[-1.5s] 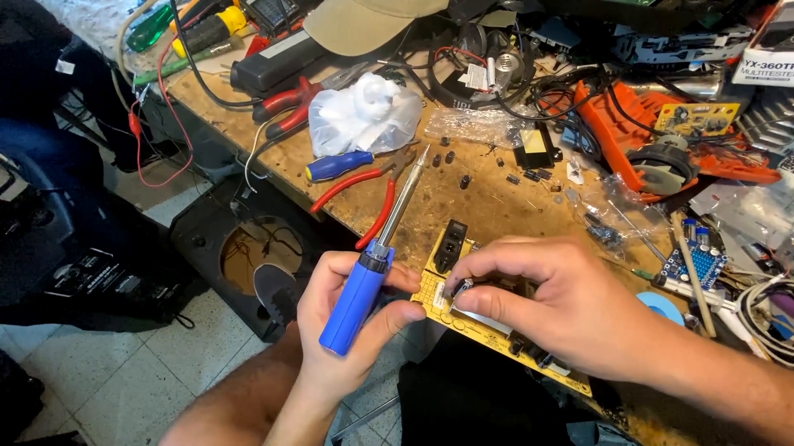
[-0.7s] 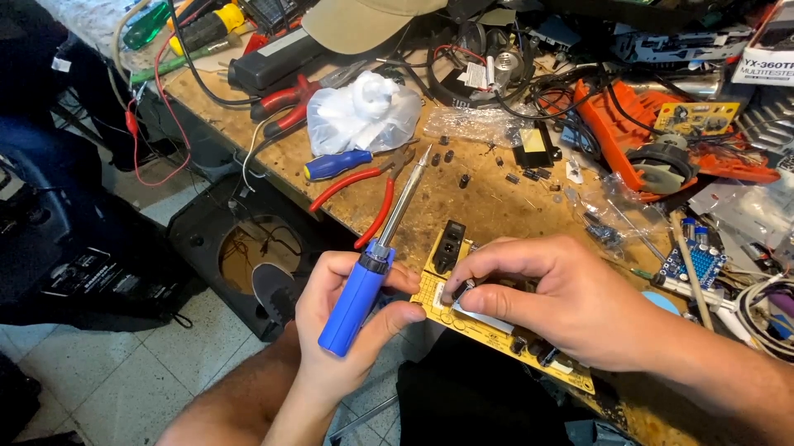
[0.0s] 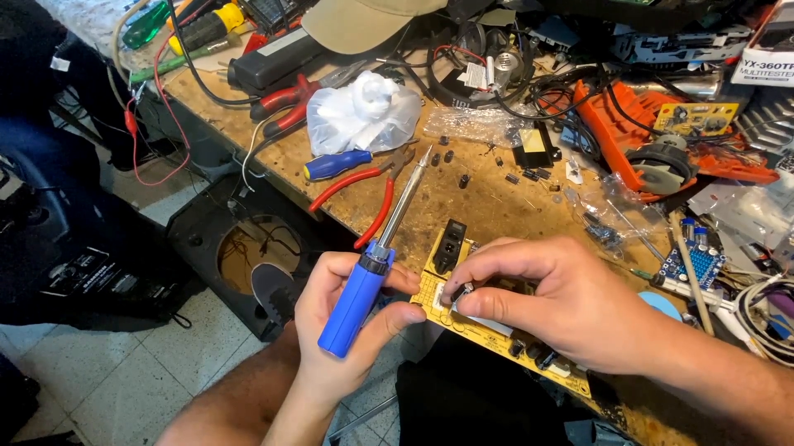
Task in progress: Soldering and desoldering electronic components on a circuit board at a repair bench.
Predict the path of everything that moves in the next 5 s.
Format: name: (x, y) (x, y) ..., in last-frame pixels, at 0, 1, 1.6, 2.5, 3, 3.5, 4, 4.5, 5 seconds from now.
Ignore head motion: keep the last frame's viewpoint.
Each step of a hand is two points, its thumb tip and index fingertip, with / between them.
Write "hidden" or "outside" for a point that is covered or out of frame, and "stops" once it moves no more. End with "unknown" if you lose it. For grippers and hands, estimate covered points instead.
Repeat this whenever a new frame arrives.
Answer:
blue soldering gun: (368, 275) (369, 278) (375, 263) (357, 245) (360, 232) (359, 218) (359, 208) (336, 216) (322, 221)
yellow and green circuit board: (502, 320) (503, 321) (492, 302) (515, 241) (514, 237) (512, 236) (510, 236) (509, 241) (511, 243)
black electrolytic capacitor: (463, 291) (462, 293) (467, 276) (503, 185) (506, 181) (504, 180) (504, 181) (499, 207) (496, 220)
left hand: (420, 313)/(384, 274) (420, 317)/(384, 277) (429, 300)/(388, 269) (334, 224)/(361, 264) (337, 205)/(363, 238) (340, 185)/(358, 219) (342, 167)/(365, 192) (317, 174)/(346, 211) (291, 178)/(331, 205)
right hand: (459, 306)/(443, 296) (457, 311)/(445, 295) (498, 339)/(460, 244) (528, 251)/(490, 164) (528, 247)/(497, 160) (525, 243)/(489, 161) (526, 242)/(489, 162) (524, 250)/(485, 187) (523, 260)/(478, 199)

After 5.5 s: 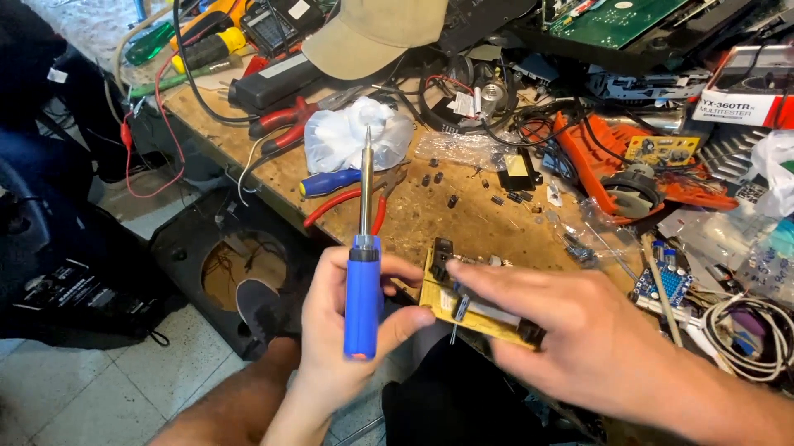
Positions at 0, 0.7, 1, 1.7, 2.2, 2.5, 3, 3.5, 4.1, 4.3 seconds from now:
blue soldering gun: (363, 273) (366, 285) (365, 280) (359, 284) (356, 289) stops
black electrolytic capacitor: (460, 307) (456, 324) stops
black electrolytic capacitor: (452, 201) (452, 201) (455, 198) hidden hidden hidden hidden hidden (483, 316) (479, 319)
left hand: (430, 315)/(386, 268) (425, 330)/(385, 286) (424, 325)/(384, 283) (424, 329)/(380, 282) (423, 334)/(375, 286) stops
right hand: (496, 333)/(454, 265) (467, 206)/(462, 175) (454, 210)/(448, 197) (505, 286)/(494, 274) (508, 313)/(474, 311) (504, 309)/(471, 309) (504, 308)/(472, 312) (506, 313)/(470, 317) (490, 330)/(465, 306) (490, 332)/(471, 310)

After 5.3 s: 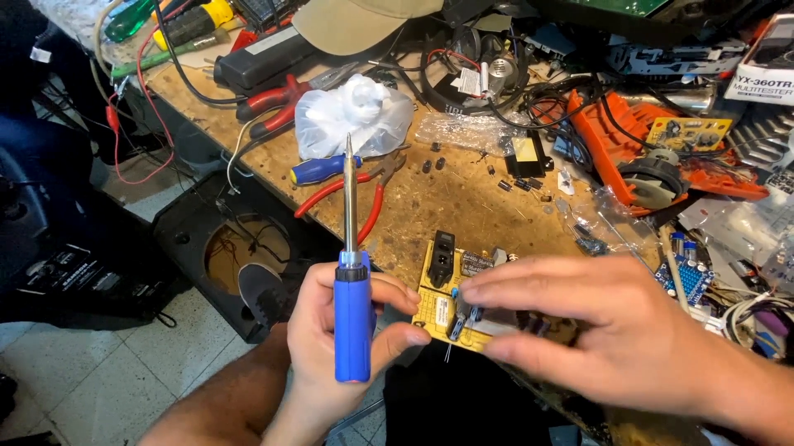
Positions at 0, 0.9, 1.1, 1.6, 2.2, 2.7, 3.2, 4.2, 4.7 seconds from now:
blue soldering gun: (351, 290) (306, 275) (371, 259) (383, 241) stops
yellow and green circuit board: (494, 310) (527, 235) stops
black electrolytic capacitor: (455, 328) (501, 191) (503, 188) (505, 184) (505, 185) stops
black electrolytic capacitor: (474, 313) (521, 172) (522, 169) (524, 166) (523, 165) (523, 166) (524, 168) (522, 172) (521, 174)
left hand: (424, 335)/(375, 286) (263, 277)/(326, 274) (352, 244)/(390, 268) (361, 224)/(399, 252) (361, 212)/(394, 249) (364, 211)/(392, 252) stops
right hand: (489, 360)/(467, 298) (543, 242)/(518, 148) (546, 237)/(519, 145) (547, 235)/(520, 146) (547, 236)/(521, 145) stops

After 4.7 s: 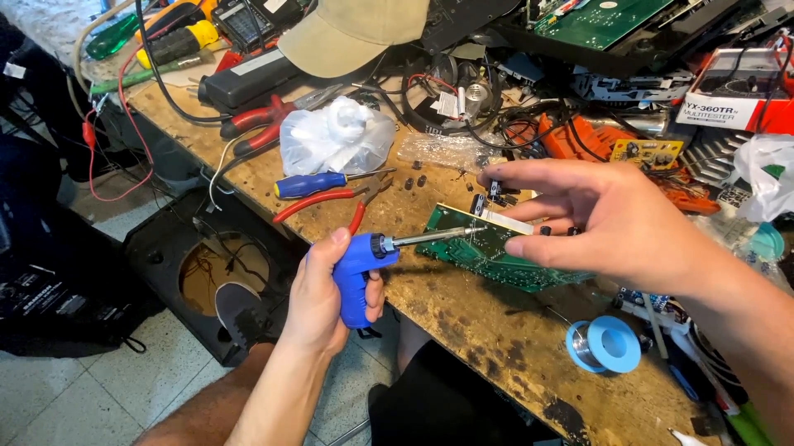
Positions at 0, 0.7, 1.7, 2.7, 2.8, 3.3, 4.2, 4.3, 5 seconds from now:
blue soldering gun: (366, 253) (304, 258) (350, 305) (353, 314) (353, 313) (329, 276) (350, 274) (349, 271) (360, 275)
yellow and green circuit board: (500, 248) (493, 255) (480, 315) (481, 316) (481, 315) (488, 288) (490, 251) stops
black electrolytic capacitor: (478, 204) (470, 224) (442, 330) (442, 337) (444, 333) (458, 274) (469, 219) stops
black electrolytic capacitor: (495, 190) (488, 209) (458, 319) (459, 326) (459, 325) (478, 261) (487, 206) stops
left hand: (344, 231)/(374, 271) (308, 270)/(337, 270) (419, 339)/(376, 303) (418, 349)/(375, 311) (420, 347)/(375, 309) (360, 327)/(344, 276) (324, 246)/(362, 282) (323, 245)/(362, 279) (330, 251)/(368, 283)
right hand: (519, 252)/(493, 166) (509, 276)/(483, 188) (456, 343)/(451, 301) (460, 354)/(452, 311) (460, 374)/(451, 305) (498, 311)/(474, 242) (508, 260)/(479, 186) stops

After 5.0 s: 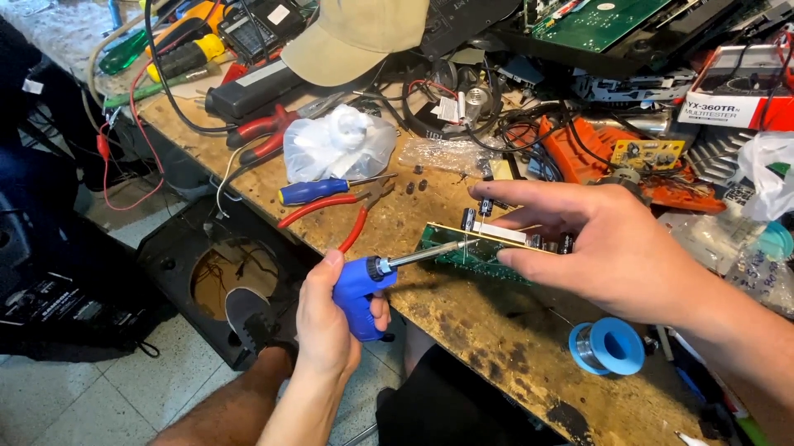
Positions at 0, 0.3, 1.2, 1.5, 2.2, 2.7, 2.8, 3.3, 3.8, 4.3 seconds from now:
left hand: (334, 254)/(371, 285) (335, 256)/(376, 284) (343, 256)/(388, 290) (346, 256)/(388, 295) (352, 257)/(394, 302) stops

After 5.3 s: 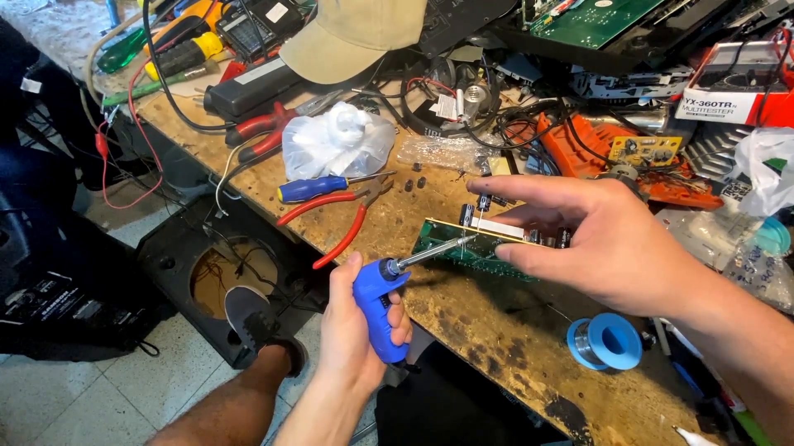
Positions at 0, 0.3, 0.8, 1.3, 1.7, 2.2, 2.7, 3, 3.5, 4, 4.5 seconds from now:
blue soldering gun: (378, 279) (375, 279) (346, 297) (298, 267) (283, 267) (284, 271) (341, 289) (342, 301) (349, 300) (443, 384) (398, 234)
yellow and green circuit board: (489, 247) (488, 248) (490, 250) (493, 256) (489, 255) (469, 301) (460, 311) stops
black electrolytic capacitor: (466, 214) (467, 217) (466, 220) (468, 235) (473, 222) hidden hidden hidden hidden hidden hidden
black electrolytic capacitor: (484, 202) (479, 221) (482, 223) (481, 237) (485, 226) hidden hidden hidden hidden hidden hidden
blue spool of solder wire: (604, 342) (604, 342) (604, 342) (604, 342) (604, 342) (606, 343) (609, 344) (610, 345) (619, 356) (545, 441) (613, 282)
left hand: (353, 256)/(395, 299) (352, 255)/(394, 300) (332, 261)/(356, 320) (248, 263)/(324, 283) (230, 264)/(310, 283) (261, 294)/(313, 274) (379, 317)/(357, 293) (362, 325)/(355, 303) (414, 350)/(375, 309) (484, 397)/(460, 397) (392, 210)/(361, 265)
right hand: (504, 253)/(476, 185) (504, 255)/(472, 198) (502, 259)/(475, 205) (507, 269)/(473, 207) (506, 260)/(474, 196) (512, 275)/(501, 233) (541, 321)/(543, 251) (585, 383)/(585, 314) (613, 354)/(607, 342) (512, 438)/(517, 423) (575, 270)/(589, 271)

